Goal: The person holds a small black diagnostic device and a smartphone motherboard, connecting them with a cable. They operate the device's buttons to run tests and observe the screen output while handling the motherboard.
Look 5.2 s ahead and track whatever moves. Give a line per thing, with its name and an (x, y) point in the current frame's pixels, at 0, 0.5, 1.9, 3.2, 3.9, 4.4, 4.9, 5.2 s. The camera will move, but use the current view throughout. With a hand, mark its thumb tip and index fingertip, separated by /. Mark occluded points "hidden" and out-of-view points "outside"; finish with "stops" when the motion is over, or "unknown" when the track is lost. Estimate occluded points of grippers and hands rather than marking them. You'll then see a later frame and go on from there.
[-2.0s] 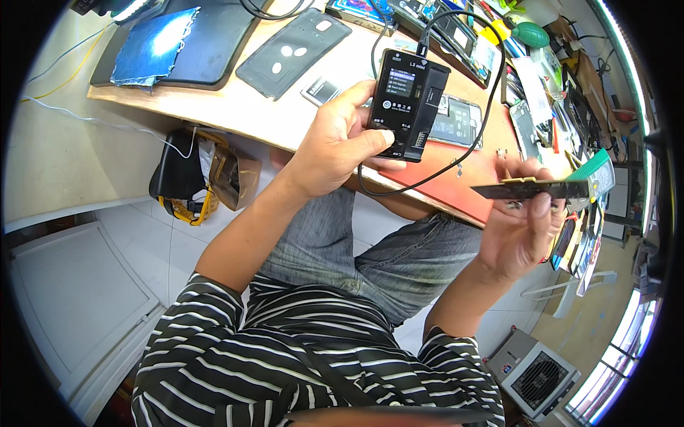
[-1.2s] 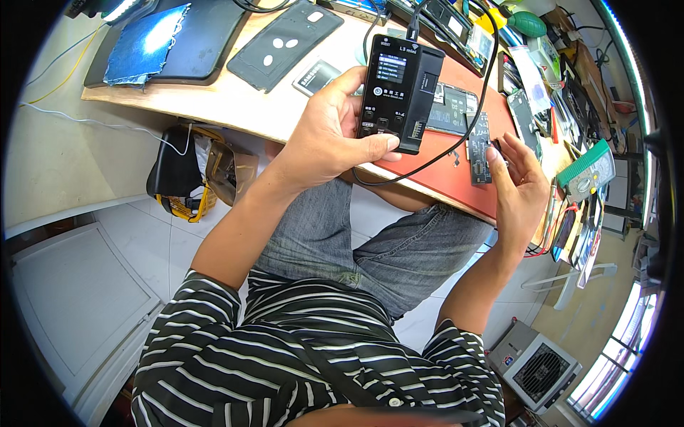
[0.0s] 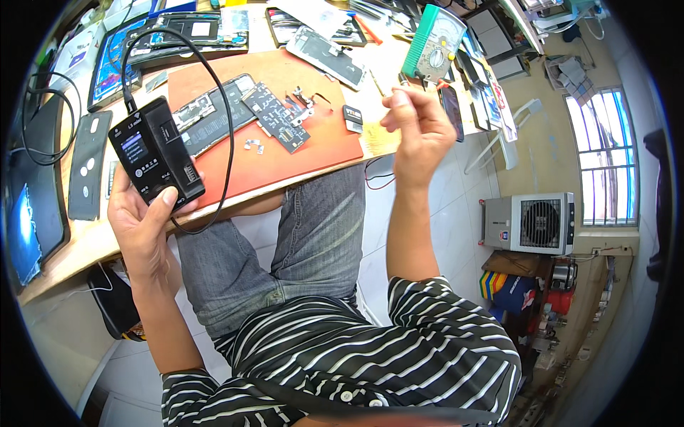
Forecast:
right hand: (397, 96)/(395, 90) (359, 138)/(355, 131) (148, 94)/(151, 82) (143, 97)/(152, 105) stops

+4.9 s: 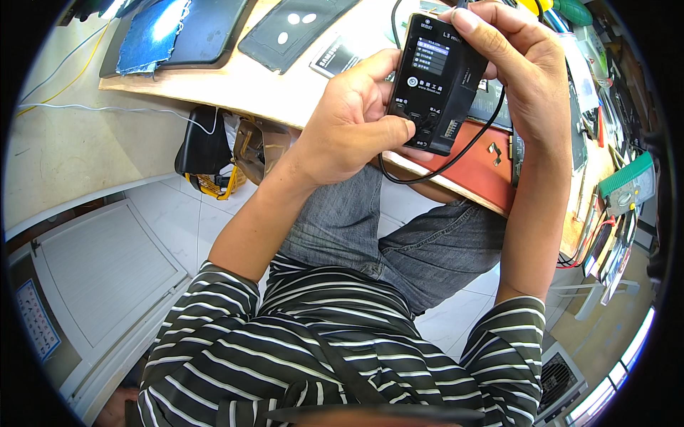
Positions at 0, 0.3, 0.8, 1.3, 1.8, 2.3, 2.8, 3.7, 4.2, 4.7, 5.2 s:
left hand: (425, 126)/(428, 57) (424, 124)/(428, 56) (417, 126)/(433, 63) (405, 112)/(425, 60) (427, 128)/(431, 60) (434, 117)/(428, 55) (434, 119)/(430, 55) (426, 124)/(426, 55) (419, 123)/(430, 64) (427, 124)/(426, 55) (426, 122)/(431, 62)

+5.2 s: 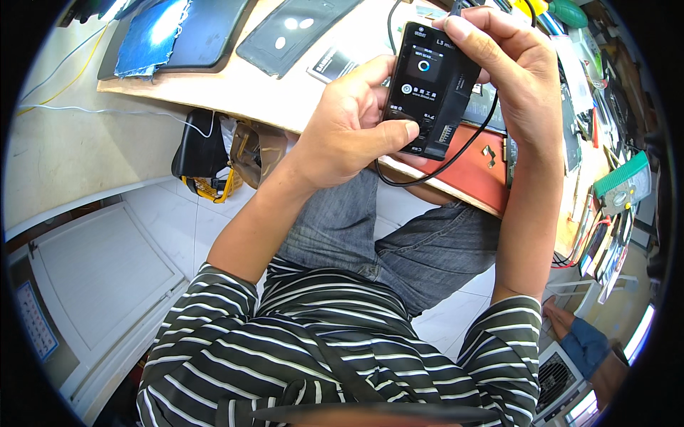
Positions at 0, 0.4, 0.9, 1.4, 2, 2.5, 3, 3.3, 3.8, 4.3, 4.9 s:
black diagnostic device with cable: (432, 91) (421, 90) (407, 88) (401, 81) (413, 89) (437, 96) (435, 93) stops
left hand: (422, 126)/(427, 66) (419, 117)/(409, 59) (404, 123)/(404, 65) (397, 111)/(397, 57) (409, 123)/(408, 66) (420, 128)/(430, 70) (416, 133)/(427, 67) stops
right hand: (456, 23)/(449, 32) (458, 19)/(456, 6) (618, 259)/(621, 247) (603, 275)/(607, 270) (589, 262)/(594, 266) (596, 267)/(595, 269) (593, 267)/(594, 271) stops

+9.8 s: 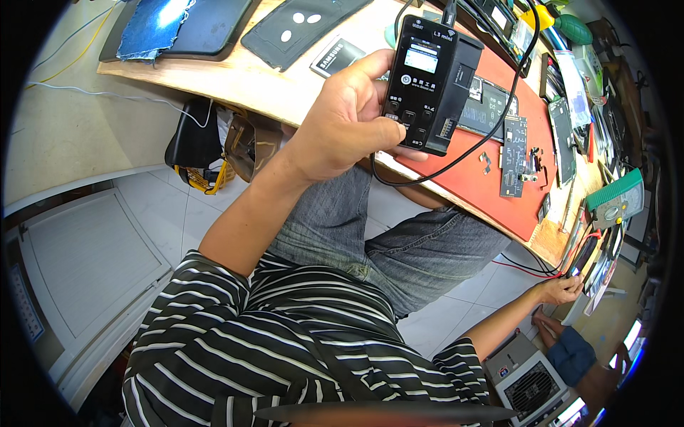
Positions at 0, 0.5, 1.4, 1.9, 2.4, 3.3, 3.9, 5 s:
left hand: (405, 127)/(426, 65) (385, 123)/(422, 59) (395, 126)/(424, 55) (392, 128)/(426, 59) (395, 129)/(427, 64) (393, 124)/(416, 58) (394, 124)/(415, 57) (424, 127)/(428, 66)

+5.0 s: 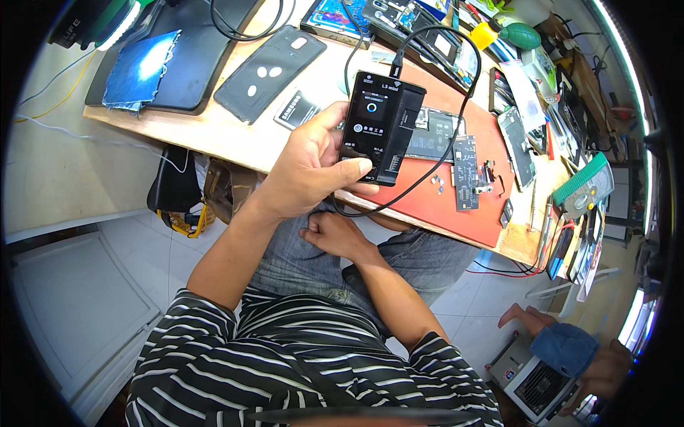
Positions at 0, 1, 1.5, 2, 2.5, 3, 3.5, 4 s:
black diagnostic device with cable: (382, 128) (380, 128) (379, 131) (379, 132) (383, 131) (385, 131) (379, 127) (339, 120)
left hand: (373, 162)/(375, 106) (371, 163)/(374, 106) (370, 162)/(376, 112) (368, 162)/(374, 108) (369, 163)/(376, 114) (367, 164)/(375, 111) (373, 162)/(374, 104) (334, 147)/(354, 103)
right hand: (305, 235)/(319, 236) (304, 239)/(324, 242) (300, 240)/(318, 242) (300, 236)/(319, 238) (301, 234)/(320, 236) (301, 234)/(320, 236) (300, 235)/(318, 237) (453, 212)/(456, 213)

